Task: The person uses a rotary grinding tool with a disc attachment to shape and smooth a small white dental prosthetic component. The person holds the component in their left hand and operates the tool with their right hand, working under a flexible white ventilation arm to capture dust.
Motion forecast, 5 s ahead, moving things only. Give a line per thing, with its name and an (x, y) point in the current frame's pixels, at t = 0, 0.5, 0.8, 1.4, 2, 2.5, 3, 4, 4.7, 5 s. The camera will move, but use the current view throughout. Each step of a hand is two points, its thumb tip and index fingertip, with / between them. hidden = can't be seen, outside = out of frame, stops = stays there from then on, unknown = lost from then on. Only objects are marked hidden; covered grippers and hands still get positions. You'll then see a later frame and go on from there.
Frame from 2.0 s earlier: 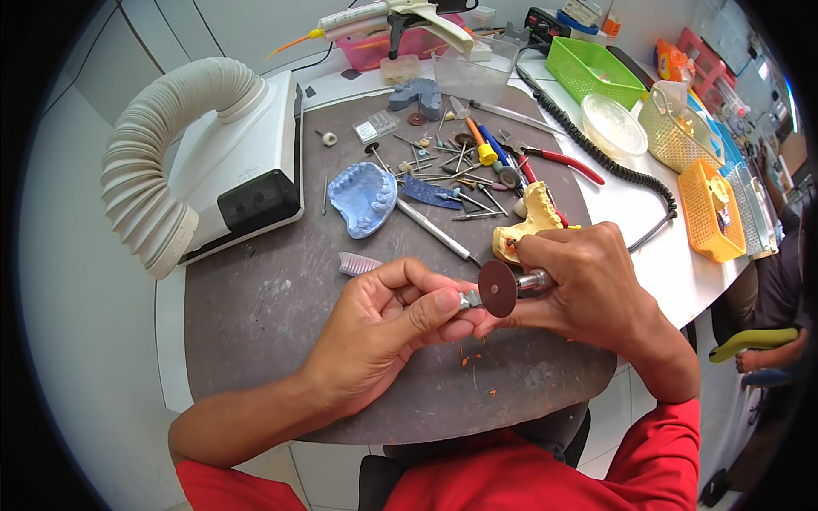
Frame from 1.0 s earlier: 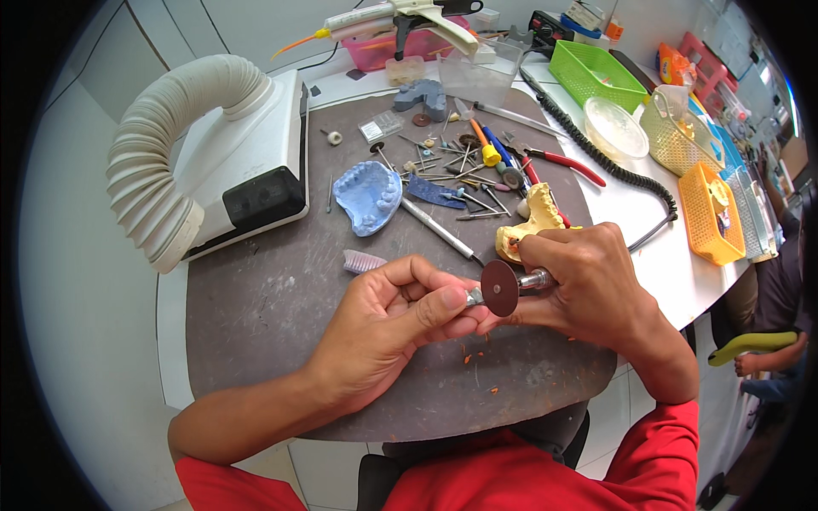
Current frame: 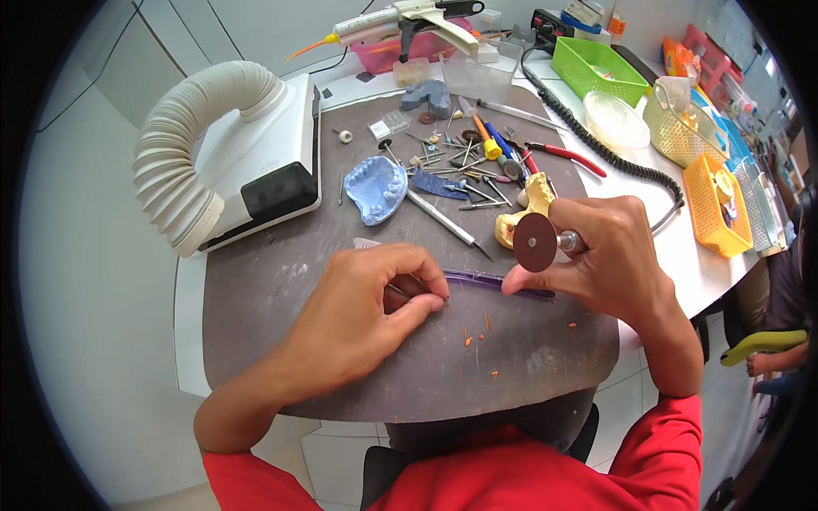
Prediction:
rotary grinding handpiece with brown disc: (571, 241) (566, 215) (537, 189) (563, 131) (599, 138) (575, 156) (568, 183) (562, 169) (569, 166) (570, 163)
small silvery-white dental prosthetic piece: (448, 287) (427, 292) (427, 292) (427, 292) (427, 292) (433, 293) (423, 292) stops
left hand: (433, 305)/(436, 296) (322, 288)/(321, 303) (237, 331)/(267, 358) (269, 314)/(296, 330) (346, 346)/(351, 343) (419, 312)/(426, 291) (422, 315)/(430, 287) outside outside outside
right hand: (506, 286)/(564, 241) (524, 238)/(557, 221) (541, 207)/(557, 192) (561, 149)/(570, 135) (586, 144)/(596, 137) (575, 168)/(579, 155) (567, 199)/(571, 172) (562, 182)/(563, 163) (566, 182)/(582, 177) (569, 179)/(578, 169)

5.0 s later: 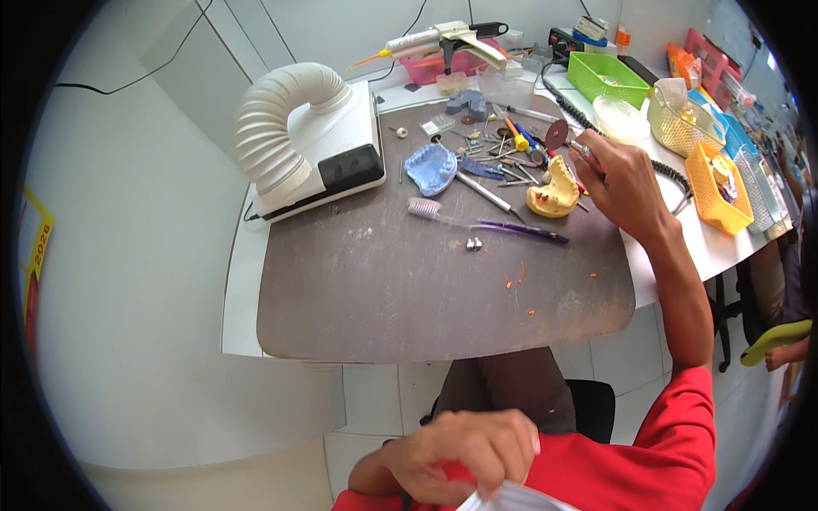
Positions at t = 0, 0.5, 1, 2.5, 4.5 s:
rotary grinding handpiece with brown disc: (580, 148) (576, 146) (584, 157) (606, 163) (399, 217)
small silvery-white dental prosthetic piece: (473, 244) (473, 244) (473, 244) (473, 244) (369, 229)
left hand: (486, 503)/(493, 502) outside (356, 283)/(329, 234) (244, 257)/(238, 257) (330, 221)/(349, 216)
right hand: (580, 161)/(587, 153) (573, 156)/(581, 149) (584, 172)/(581, 149) (592, 165)/(594, 150) (372, 241)/(395, 210)

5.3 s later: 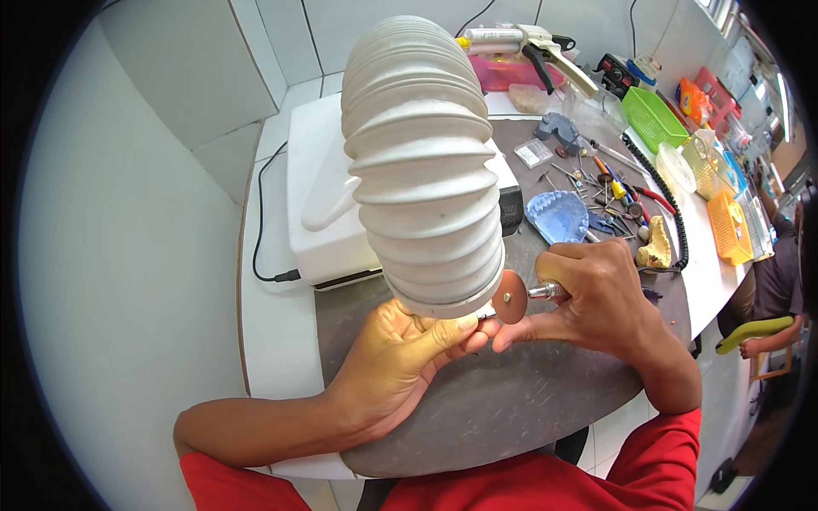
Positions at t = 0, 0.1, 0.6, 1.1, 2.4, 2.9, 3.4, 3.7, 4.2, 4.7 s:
small silvery-white dental prosthetic piece: (484, 313) (483, 313) (477, 311) (477, 311) (480, 310) (471, 305) stops
right hand: (497, 348)/(567, 301) (496, 349)/(567, 302) (495, 346)/(564, 301) (495, 345)/(564, 302) (496, 343)/(563, 301) (497, 331)/(564, 299) stops

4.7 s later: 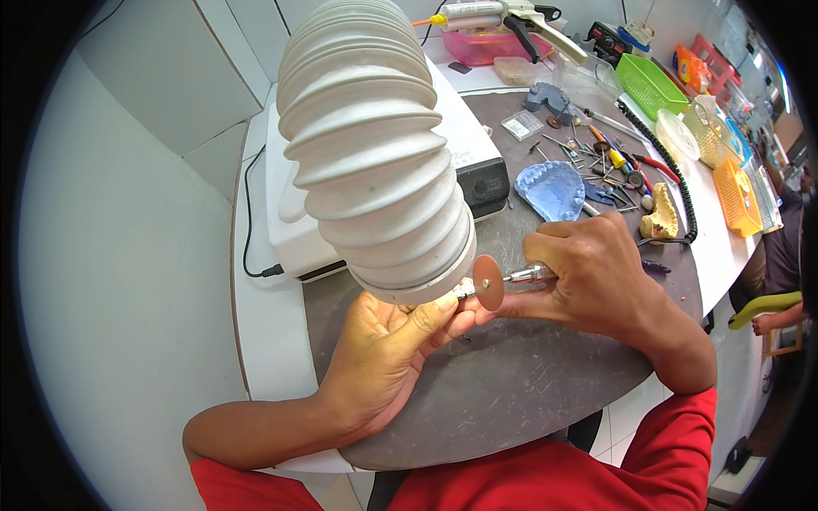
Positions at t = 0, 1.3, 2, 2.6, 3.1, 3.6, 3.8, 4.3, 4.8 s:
left hand: (447, 287)/(463, 290) (448, 291)/(466, 293) (449, 294)/(466, 293) (458, 297)/(468, 295) (460, 298)/(468, 293) (450, 290)/(465, 286) stops

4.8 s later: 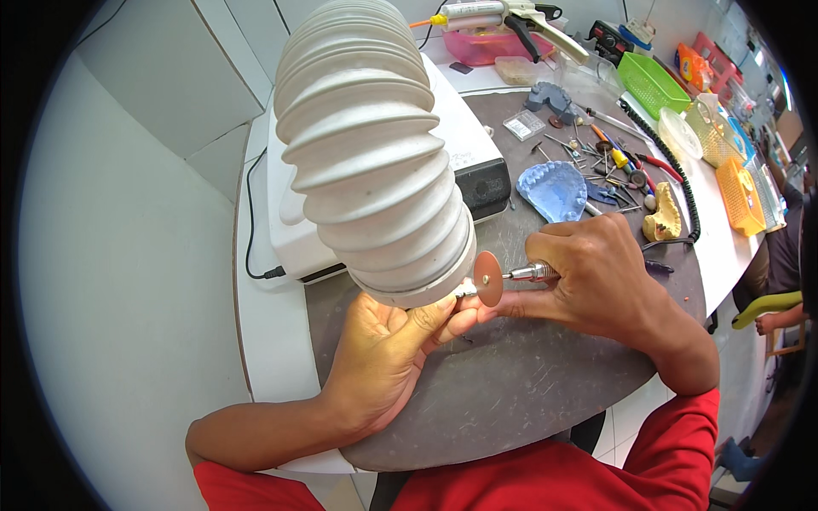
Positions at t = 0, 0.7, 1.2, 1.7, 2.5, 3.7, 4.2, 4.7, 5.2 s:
rotary grinding handpiece with brown disc: (537, 271) (540, 272) (542, 273) (539, 273) (542, 271) (535, 273) (534, 275) (558, 263) (548, 275)

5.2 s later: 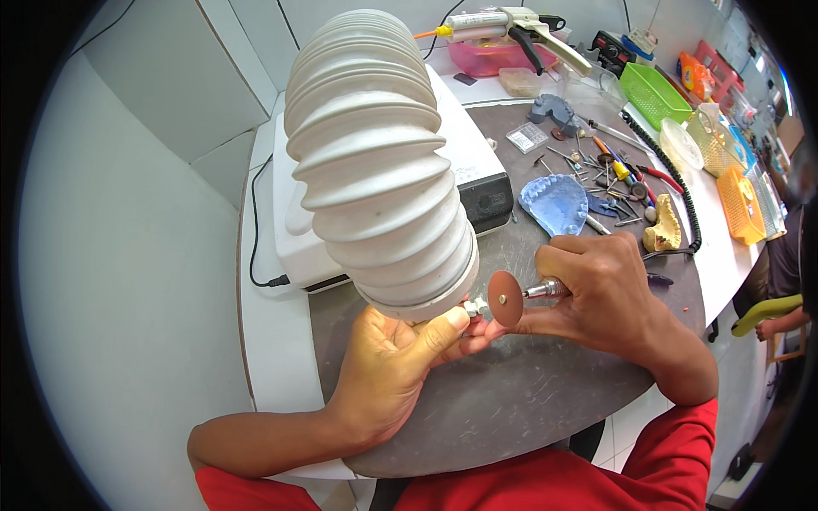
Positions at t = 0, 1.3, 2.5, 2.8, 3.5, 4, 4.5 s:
rotary grinding handpiece with brown disc: (548, 287) (543, 292) (544, 292) (565, 278) (560, 282) (549, 295) (549, 295)
left hand: (459, 311)/(466, 300) (459, 313)/(473, 312) (463, 313)/(474, 313) (454, 302)/(464, 291) (446, 294)/(455, 293) (462, 311)/(466, 302) (464, 310)/(468, 308)

